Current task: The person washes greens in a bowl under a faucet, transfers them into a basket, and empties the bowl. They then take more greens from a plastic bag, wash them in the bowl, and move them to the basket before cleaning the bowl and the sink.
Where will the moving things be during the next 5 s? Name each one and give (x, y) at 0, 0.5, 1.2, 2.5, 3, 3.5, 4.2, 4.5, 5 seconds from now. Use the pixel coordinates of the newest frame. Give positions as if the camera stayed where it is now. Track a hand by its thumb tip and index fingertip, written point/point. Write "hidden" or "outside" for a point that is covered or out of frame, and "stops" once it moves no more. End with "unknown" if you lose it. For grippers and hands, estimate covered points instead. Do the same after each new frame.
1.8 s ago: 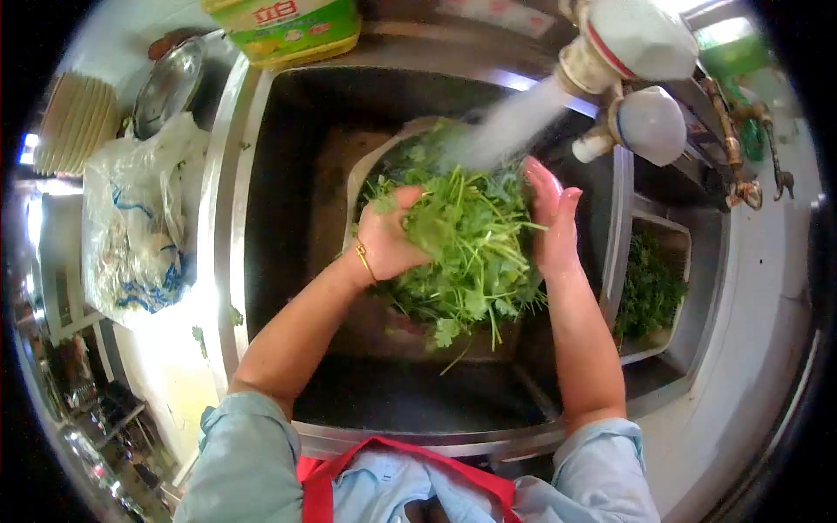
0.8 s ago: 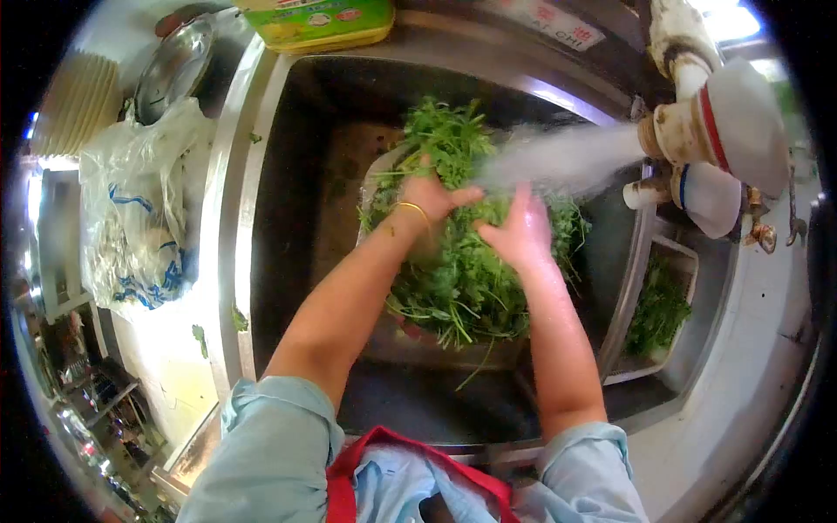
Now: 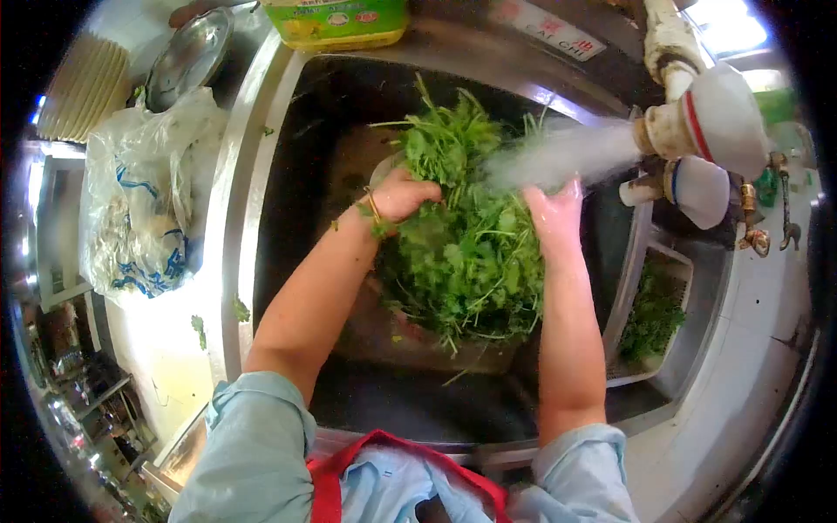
large bunch of leafy cilantro: (464, 229) (473, 226) (464, 217) (468, 217) (472, 212) (444, 193) (451, 206) stops
handful of leafy cilantro: hidden hidden hidden (479, 248) (487, 235) (492, 254) (633, 285) (727, 320) (638, 305)
left hand: (436, 196)/(442, 181) (441, 209)/(452, 211) (435, 223)/(422, 199) (433, 183)/(449, 186) (475, 184)/(484, 192) (538, 215)/(537, 205) (429, 294)/(422, 271) (434, 328)/(426, 314) (448, 378)/(481, 347)
right hand: (529, 188)/(559, 151) (452, 251)/(506, 189) (481, 230)/(489, 194) (527, 187)/(520, 190) (551, 189)/(513, 174) (552, 196)/(516, 170) (711, 309)/(690, 262) (775, 352)/(768, 319) (650, 314)/(665, 314)

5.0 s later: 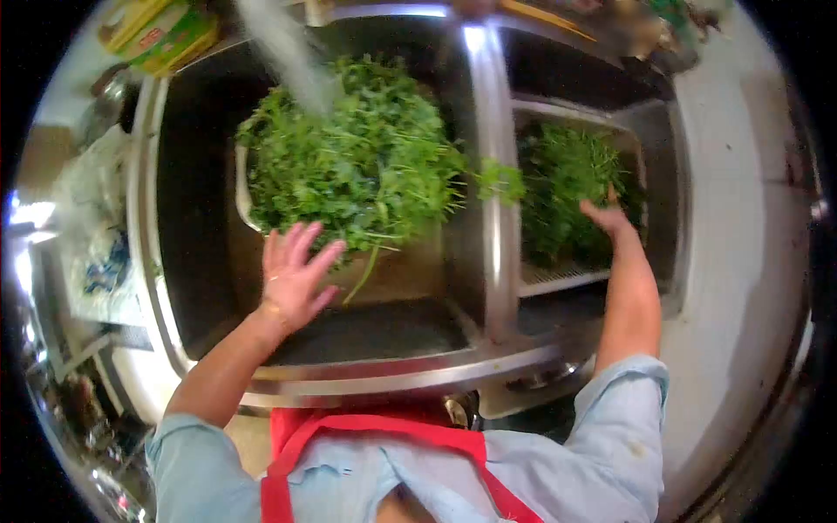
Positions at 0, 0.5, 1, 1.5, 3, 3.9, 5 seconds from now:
large bunch of leafy cilantro: (353, 157) (363, 146) (313, 134) (318, 148) (324, 162) (344, 132) (344, 163)
left hand: (327, 291)/(336, 244) (360, 180)/(363, 137) (238, 166)/(234, 145) (322, 113)/(314, 87) (255, 289)/(256, 288) (305, 198)/(323, 172) (318, 160)/(323, 127)
right hand: (588, 185)/(615, 187) (543, 133)/(555, 98) (465, 200)/(518, 157) (355, 116)/(375, 96) (389, 226)/(405, 187) (369, 189)/(374, 168) (321, 183)/(320, 159)

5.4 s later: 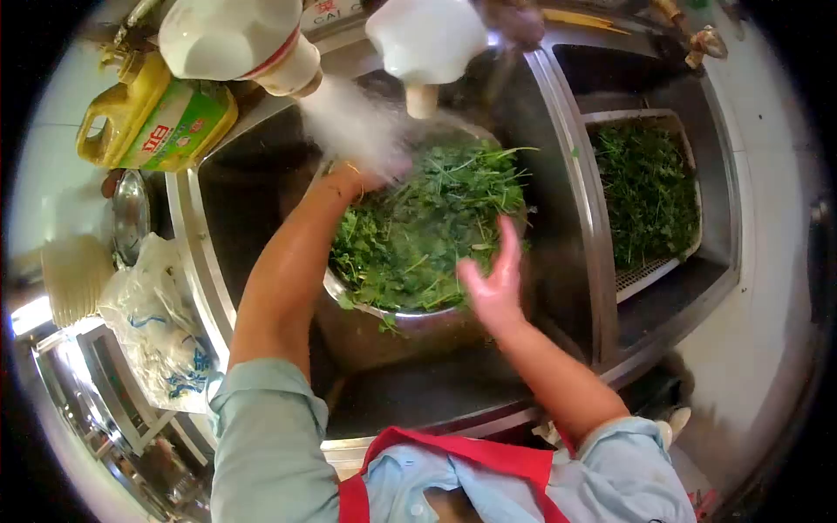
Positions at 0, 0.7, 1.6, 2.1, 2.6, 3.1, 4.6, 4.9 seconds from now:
large bunch of leafy cilantro: (425, 225) (411, 227) (409, 223) (422, 227) (435, 209) (423, 204) (405, 208) (405, 208)
left hand: (407, 159)/(404, 148) (395, 174)/(379, 144) (416, 197)/(411, 172) (398, 228)/(369, 170) (397, 225)/(389, 185) (326, 215)/(319, 187) (386, 252)/(371, 217) (316, 255)/(310, 242)
right hand: (462, 263)/(505, 217) (434, 237)/(455, 177) (465, 254)/(461, 227) (468, 175)/(478, 197) (465, 211)/(455, 204) (350, 254)/(352, 208) (427, 202)/(429, 199) (362, 228)/(353, 215)

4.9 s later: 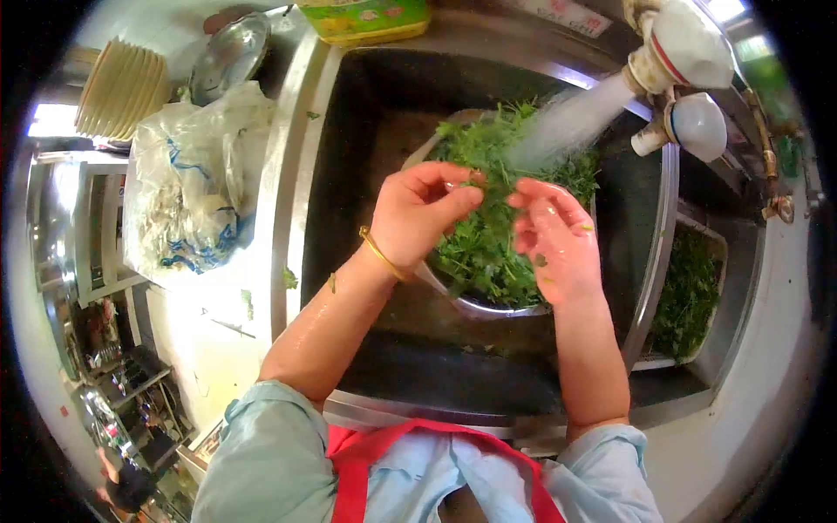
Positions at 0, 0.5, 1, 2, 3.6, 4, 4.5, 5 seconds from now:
large bunch of leafy cilantro: (504, 209) (504, 209) (504, 209) (499, 208) (515, 232) (504, 214) stops
left hand: (475, 197)/(474, 183) (405, 162)/(405, 162) (449, 192)/(454, 178) (443, 200)/(422, 194) (479, 258)/(513, 219) (475, 237)/(509, 216) (448, 231)/(457, 218) unknown
right hand: (534, 199)/(524, 184) (479, 210)/(482, 199) (502, 209)/(501, 195) (520, 153)/(543, 133) (497, 299)/(524, 220) (495, 257)/(488, 222) (737, 154)/(738, 102) unknown

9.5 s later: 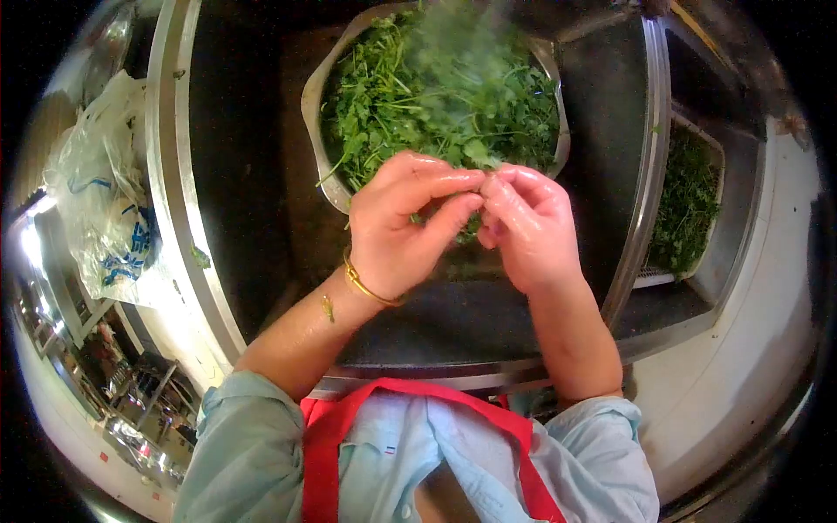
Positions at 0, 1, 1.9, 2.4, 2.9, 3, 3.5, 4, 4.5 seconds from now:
large bunch of leafy cilantro: (438, 105) (438, 105) (438, 105) (437, 111) (432, 82) (433, 93) (445, 106) (468, 103) (569, 228)
left hand: (466, 201)/(471, 175) (311, 306)/(303, 303) (425, 178)/(399, 89) (380, 91)/(365, 72) (489, 126)/(463, 52) (505, 166)/(476, 100) (388, 105)/(358, 112) (449, 111)/(436, 98) (505, 177)/(472, 122)
right hand: (486, 180)/(478, 184) (453, 35)/(451, 18) (468, 74)/(489, 21) (481, 81)/(511, 52) (523, 116)/(534, 86) (522, 121)/(514, 111) (523, 60)/(514, 80) (529, 67)/(507, 80) (780, 148)/(616, 33)

